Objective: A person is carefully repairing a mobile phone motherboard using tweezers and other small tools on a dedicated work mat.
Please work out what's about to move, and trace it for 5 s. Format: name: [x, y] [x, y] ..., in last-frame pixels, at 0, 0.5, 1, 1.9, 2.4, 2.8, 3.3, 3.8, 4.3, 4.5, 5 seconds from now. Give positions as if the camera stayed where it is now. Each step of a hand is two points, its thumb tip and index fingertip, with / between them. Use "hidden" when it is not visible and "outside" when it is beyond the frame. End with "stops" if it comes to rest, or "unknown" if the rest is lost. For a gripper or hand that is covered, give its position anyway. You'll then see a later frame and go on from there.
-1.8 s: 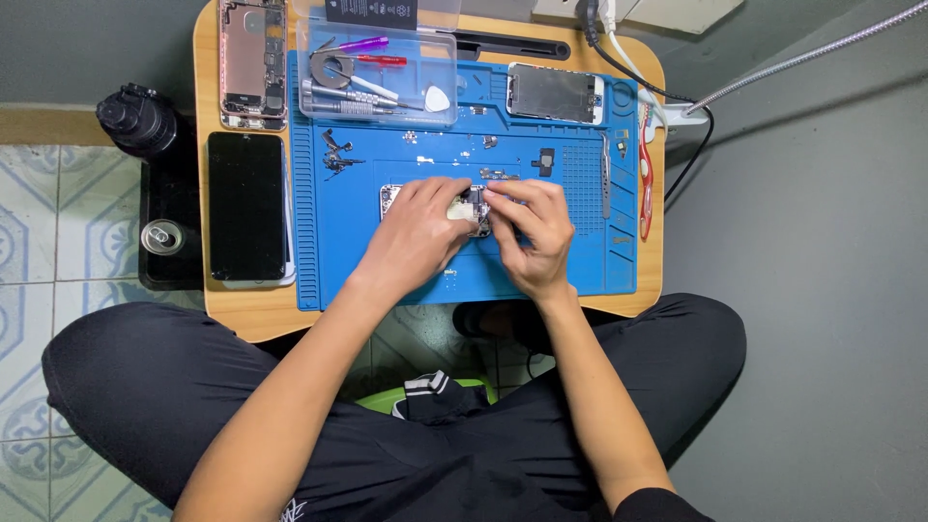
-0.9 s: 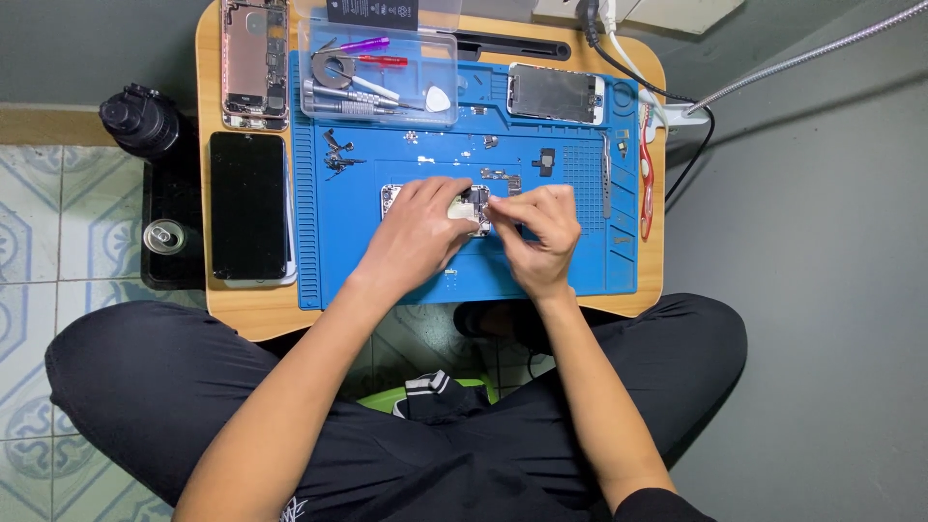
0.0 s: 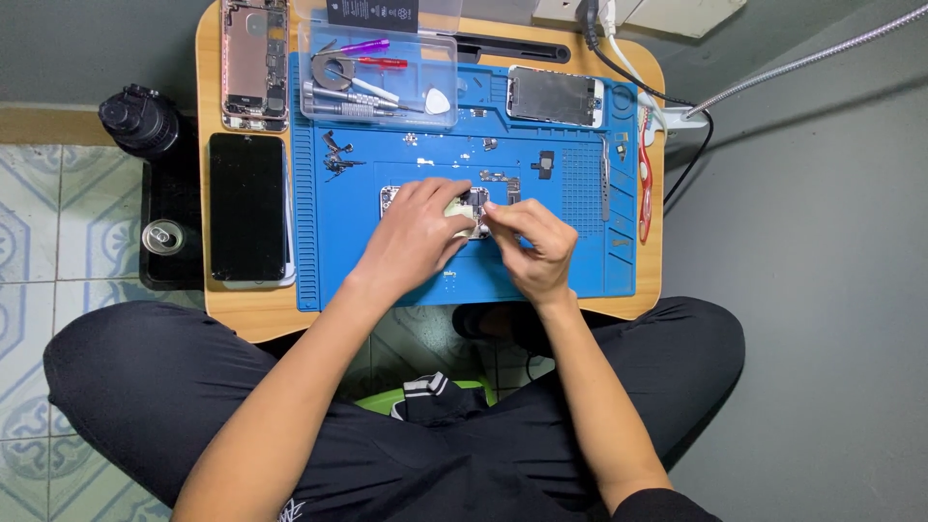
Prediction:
blue-handled screwdriver: hidden [501, 213] [492, 215] [544, 199] [622, 169] [607, 173] [596, 168] [584, 160] stops
metal tweezers: [605, 180] [605, 180] [605, 180] [605, 180] [605, 180] [605, 180] [605, 180] [623, 167] [652, 177] [679, 170] [616, 230]
left hand: [463, 236]/[466, 227] [462, 237]/[467, 228] [463, 236]/[470, 225] [463, 235]/[467, 219] [460, 238]/[473, 207] [460, 240]/[472, 208] [461, 238]/[474, 203] [460, 237]/[474, 203] [458, 235]/[476, 208] stops
right hand: [488, 212]/[482, 211] [492, 210]/[487, 215] [487, 211]/[483, 215] [532, 193]/[536, 189] [622, 170]/[623, 163] [600, 167]/[602, 164] [588, 179]/[592, 167] [604, 171]/[612, 171] [625, 166]/[631, 171] [640, 167]/[650, 166] [565, 207]/[576, 188]

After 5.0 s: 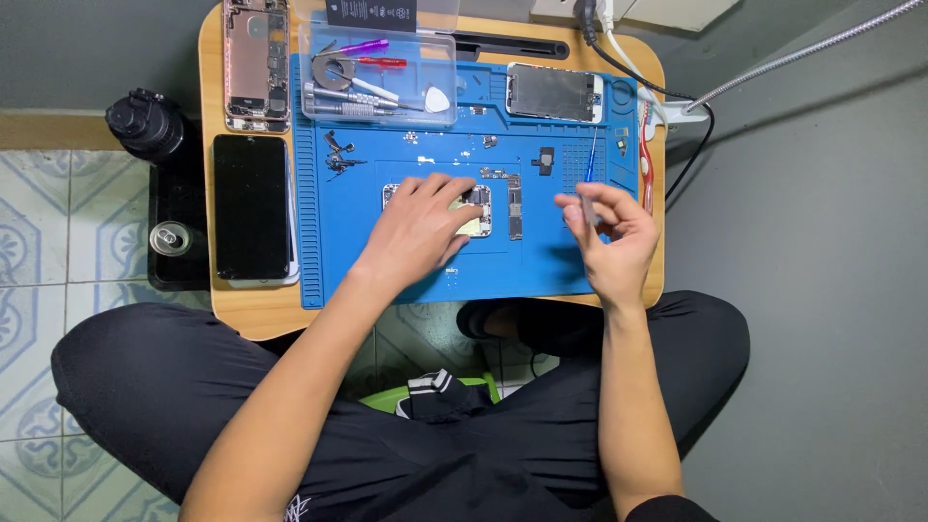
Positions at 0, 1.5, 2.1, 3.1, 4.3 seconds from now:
metal tweezers: [589, 212] [467, 257] [406, 255] [427, 272] [448, 275]
left hand: [461, 236]/[474, 213] [432, 194]/[440, 193] [403, 189]/[404, 191] [410, 188]/[412, 192] [417, 203]/[414, 205]
right hand: [566, 206]/[577, 187] [518, 221]/[501, 219] [464, 235]/[459, 234] [463, 256]/[459, 258] [464, 267]/[462, 267]

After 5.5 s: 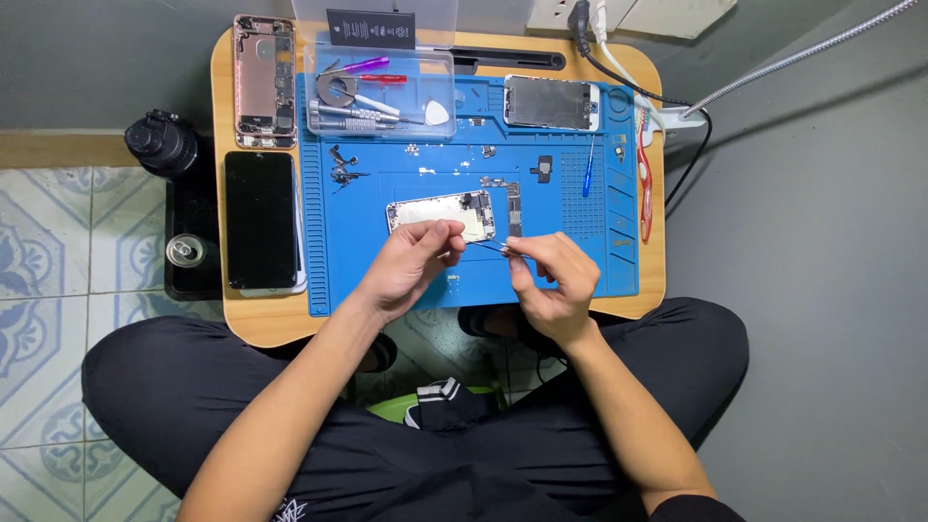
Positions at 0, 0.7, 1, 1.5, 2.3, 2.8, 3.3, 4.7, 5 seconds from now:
metal tweezers: [512, 251] [508, 252] [507, 254] [508, 252] [510, 249] [538, 220] [524, 227] [521, 229] [538, 218]
left hand: [446, 221]/[465, 225] [453, 226]/[477, 236] [456, 227]/[477, 241] [458, 229]/[478, 239] [449, 217]/[485, 231] [486, 242]/[482, 205] [477, 237]/[476, 222] stops
right hand: [510, 248]/[504, 240] [509, 249]/[500, 249] [508, 250]/[500, 250] [512, 245]/[501, 250] [515, 241]/[504, 246] [543, 213]/[535, 219] [528, 219]/[522, 227] [526, 228]/[516, 232] [536, 217]/[527, 213]

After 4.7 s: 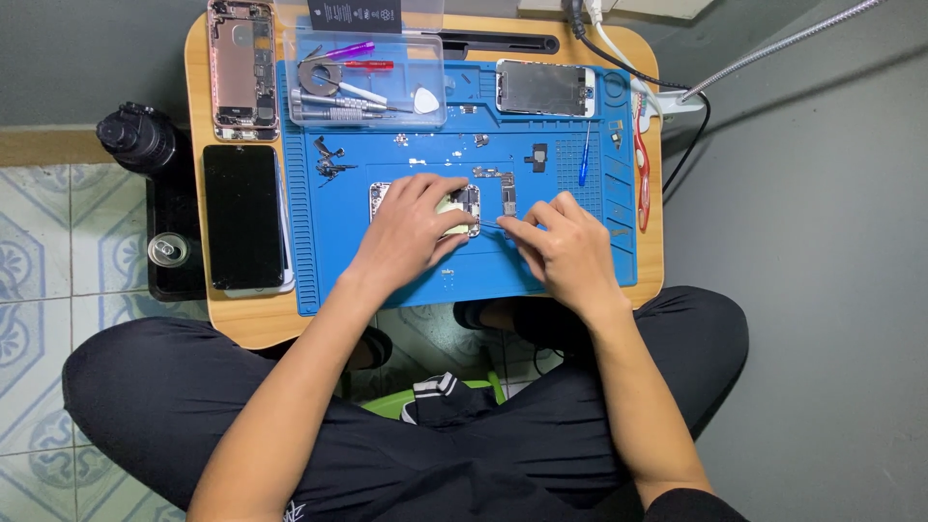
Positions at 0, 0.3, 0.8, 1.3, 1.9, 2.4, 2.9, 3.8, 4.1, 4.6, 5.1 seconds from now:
metal tweezers: [510, 226] [528, 216] [539, 204] [542, 203] [557, 203] [526, 221] [522, 227] [436, 277] [446, 275] [446, 275] [494, 243]
left hand: [466, 234]/[467, 222] [466, 234]/[467, 222] [466, 234]/[467, 222] [466, 233]/[473, 223] [467, 233]/[465, 220] [467, 235]/[465, 217] [465, 234]/[468, 215] [394, 176]/[401, 180] [403, 188]/[405, 189] [405, 195]/[409, 193] [425, 233]/[429, 227]
right hand: [516, 226]/[506, 229] [526, 214]/[517, 210] [540, 202]/[531, 194] [543, 201]/[529, 194] [538, 209]/[536, 187] [511, 219]/[507, 223] [505, 230]/[502, 228] [423, 271]/[415, 271] [432, 274]/[428, 271] [432, 271]/[427, 272] [463, 242]/[456, 244]

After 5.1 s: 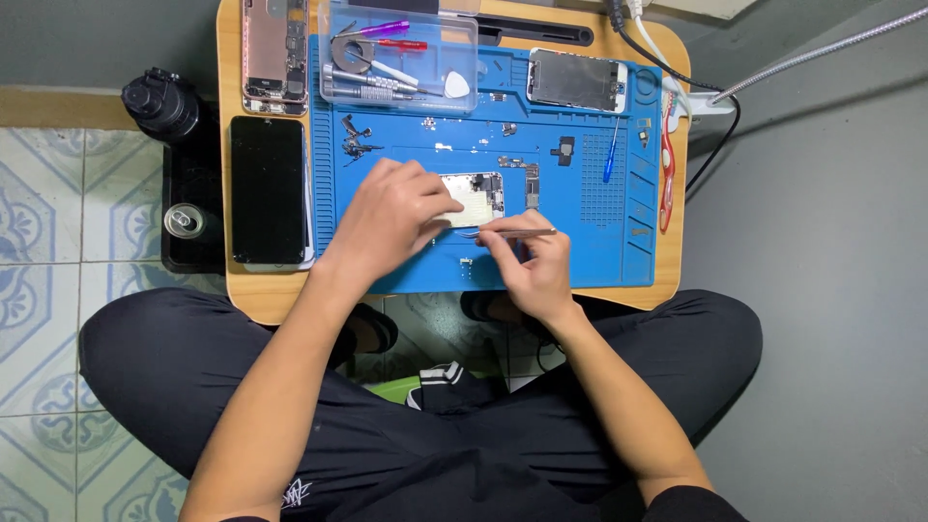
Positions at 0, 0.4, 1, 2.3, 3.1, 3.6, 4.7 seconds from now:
metal tweezers: [518, 233] [540, 222] [542, 251] [567, 208] [545, 215] stops
left hand: [447, 219]/[452, 213] [476, 223]/[474, 229] [478, 215]/[482, 212] [480, 222]/[479, 202] [484, 223]/[486, 209] stops
right hand: [486, 230]/[479, 232] [506, 221]/[495, 228] [508, 230]/[506, 228] [541, 202]/[535, 201] [523, 210]/[516, 209] stops

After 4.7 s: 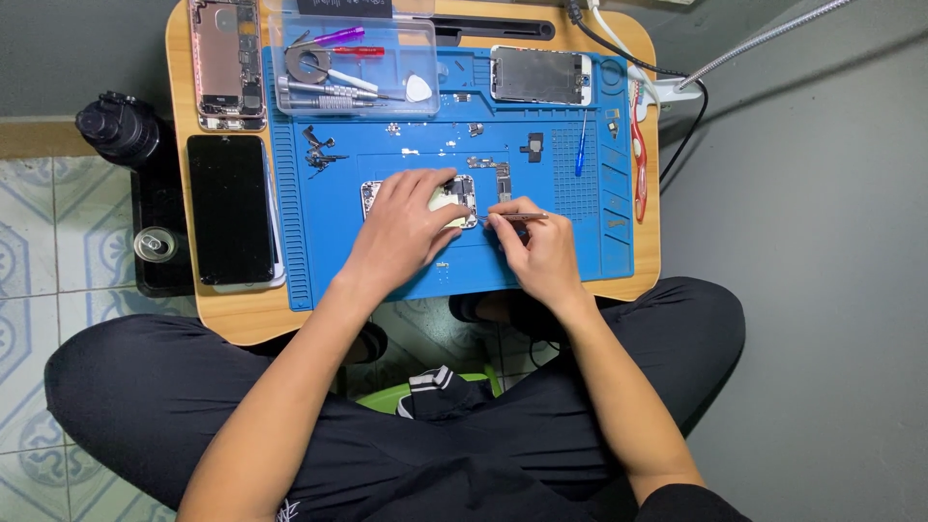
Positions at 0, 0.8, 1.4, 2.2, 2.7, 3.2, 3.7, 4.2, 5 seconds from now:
blue-handled screwdriver: [581, 148] [581, 148] [581, 148] [581, 148] [581, 148] [580, 147] [586, 148] [525, 210] [492, 208]
metal tweezers: [516, 216] [517, 215] [581, 198] [566, 188] stops
right hand: [495, 214]/[488, 214] [494, 215]/[487, 215] [564, 180]/[554, 171] [557, 206]/[556, 177] [578, 178]/[577, 161] [584, 158]/[588, 164] [591, 163]/[597, 165] [519, 208]/[514, 206] [487, 204]/[487, 209]

